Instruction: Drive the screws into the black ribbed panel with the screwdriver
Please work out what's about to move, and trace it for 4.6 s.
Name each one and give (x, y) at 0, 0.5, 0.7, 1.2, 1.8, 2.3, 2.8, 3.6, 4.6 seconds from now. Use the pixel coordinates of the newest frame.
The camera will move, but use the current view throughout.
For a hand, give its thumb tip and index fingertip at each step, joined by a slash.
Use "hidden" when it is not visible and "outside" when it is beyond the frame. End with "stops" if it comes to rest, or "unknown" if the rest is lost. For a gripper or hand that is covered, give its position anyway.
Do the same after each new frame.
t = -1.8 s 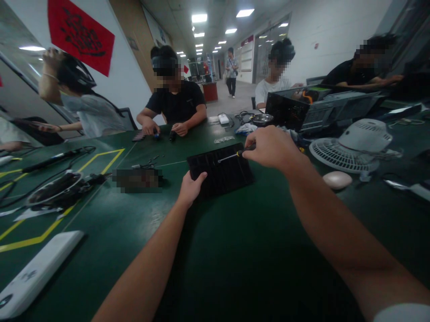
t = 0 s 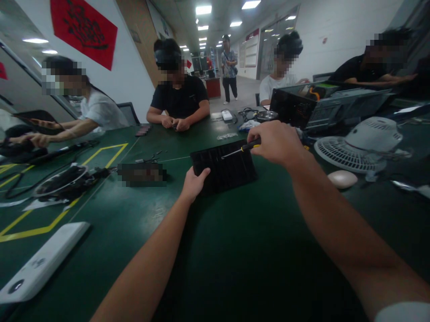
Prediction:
right hand: (254, 148)/(248, 143) (251, 151)/(251, 147) (250, 153)/(254, 150) (251, 148)/(255, 144) (249, 150)/(252, 146) (246, 149)/(254, 150) (254, 152)/(254, 145) (254, 152)/(253, 147) (249, 151)/(258, 155)

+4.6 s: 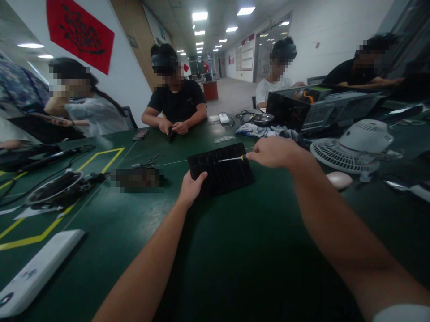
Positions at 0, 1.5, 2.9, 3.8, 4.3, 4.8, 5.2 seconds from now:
black ribbed panel: (220, 170) (224, 171) (235, 165) (245, 155) (269, 149) (285, 158) (287, 156)
yellow and black screwdriver: (247, 157) (286, 156) (300, 155) stops
small silver screw: (220, 161) (228, 157) (228, 157) (242, 147) (265, 143) hidden hidden
left hand: (207, 172)/(203, 169) (207, 173)/(204, 168) (217, 178)/(210, 172) (226, 167)/(225, 168) (244, 155)/(243, 151) (252, 158)/(252, 151) (217, 172)/(216, 169)
right hand: (246, 155)/(254, 158) (272, 163)/(277, 156) (261, 166)/(260, 165) (270, 161)/(268, 160) (288, 157)/(289, 156) (300, 163)/(298, 159) (307, 157)/(305, 158)

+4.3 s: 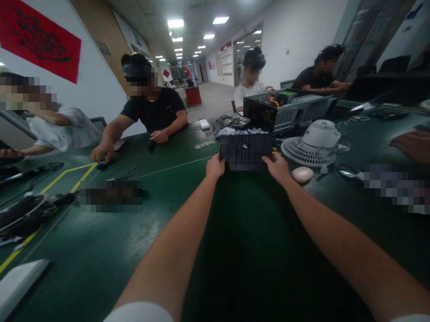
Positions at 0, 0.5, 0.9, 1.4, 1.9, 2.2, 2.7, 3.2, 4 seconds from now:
black ribbed panel: (246, 152) (260, 160) (262, 158) (260, 157) (258, 156) (247, 158) (230, 169) (266, 142) (259, 144)
small silver screw: (245, 146) hidden hidden hidden hidden (249, 147) (229, 158) (232, 164) (235, 174)
left hand: (224, 161)/(222, 156) (231, 163)/(231, 156) (197, 180)/(197, 176) (200, 188)/(200, 187) (200, 190)/(202, 189) (195, 184)/(194, 180) (214, 174)/(210, 165) (215, 181)/(210, 170) (218, 189)/(214, 180)
right hand: (263, 158)/(264, 157) (273, 163)/(272, 159) (279, 157)/(278, 158) unknown

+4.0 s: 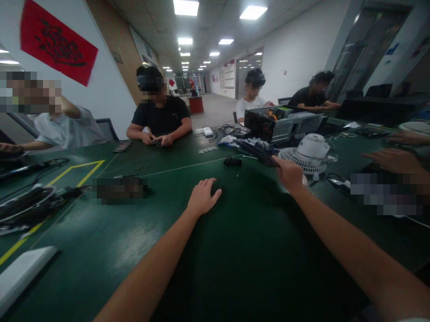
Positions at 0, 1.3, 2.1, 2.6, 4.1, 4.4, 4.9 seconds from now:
black ribbed panel: (258, 151) (202, 198) (193, 211) (188, 194) (212, 231) stops
left hand: (220, 189)/(216, 181) (174, 181)/(178, 181) (173, 197)/(169, 194) (170, 189)/(163, 185) (186, 274)/(201, 244) (198, 271)/(208, 239) (205, 270)/(208, 244)
right hand: (275, 166)/(270, 158) (223, 197)/(221, 195) (240, 170)/(240, 170) (244, 170)/(242, 168) (254, 168)/(253, 166) (249, 165)/(249, 161) (229, 168)/(234, 158)

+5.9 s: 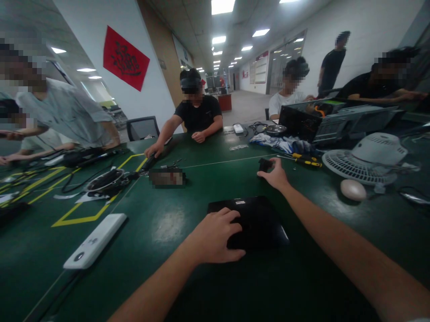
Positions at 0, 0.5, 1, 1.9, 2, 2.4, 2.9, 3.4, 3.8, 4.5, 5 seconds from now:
black ribbed panel: (247, 224) (246, 216) (247, 219) (238, 216) (238, 216) (238, 214) (239, 216) (242, 213) (244, 209) (234, 188) (229, 187)
black plastic stand neck: (265, 165) (266, 169) (244, 198) (241, 202) (242, 203) (240, 205) (238, 204) (240, 200) (234, 192) (229, 170) hidden
left hand: (243, 255)/(240, 235) (246, 241)/(243, 227) (245, 239)/(239, 224) (237, 239)/(231, 227) (237, 240)/(232, 227) (236, 239)/(224, 226) (230, 243)/(223, 206) (228, 235)/(225, 210) (229, 221)/(229, 198) (224, 187)/(225, 181) (225, 178)/(222, 178)
right hand: (258, 173)/(267, 161) (258, 166)/(267, 165) (241, 199)/(240, 187) (239, 209)/(234, 200) (241, 213)/(233, 201) (239, 214)/(234, 208) (242, 215)/(233, 192) (254, 199)/(251, 191) (263, 186)/(251, 197) (262, 186)/(252, 183) (256, 189)/(248, 181)

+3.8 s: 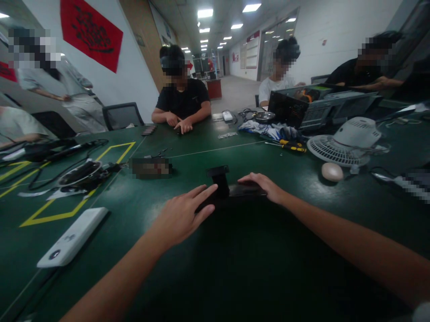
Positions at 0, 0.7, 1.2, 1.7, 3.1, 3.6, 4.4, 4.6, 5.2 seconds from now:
black ribbed panel: (230, 196) (220, 176) stops
black plastic stand neck: (220, 180) (215, 159) hidden hidden hidden hidden hidden hidden hidden
left hand: (214, 209)/(215, 187) (209, 176)/(211, 170) (210, 167)/(209, 167) (210, 167)/(205, 169) (199, 176)/(187, 168) (202, 176)/(200, 174) stops
right hand: (249, 173)/(237, 184) (248, 173)/(239, 171) (243, 177)/(236, 169) (248, 166)/(247, 163) (255, 166)/(257, 165) (220, 166)/(218, 164) (220, 170)/(218, 164) (225, 162)/(226, 158) (279, 155)/(287, 147)

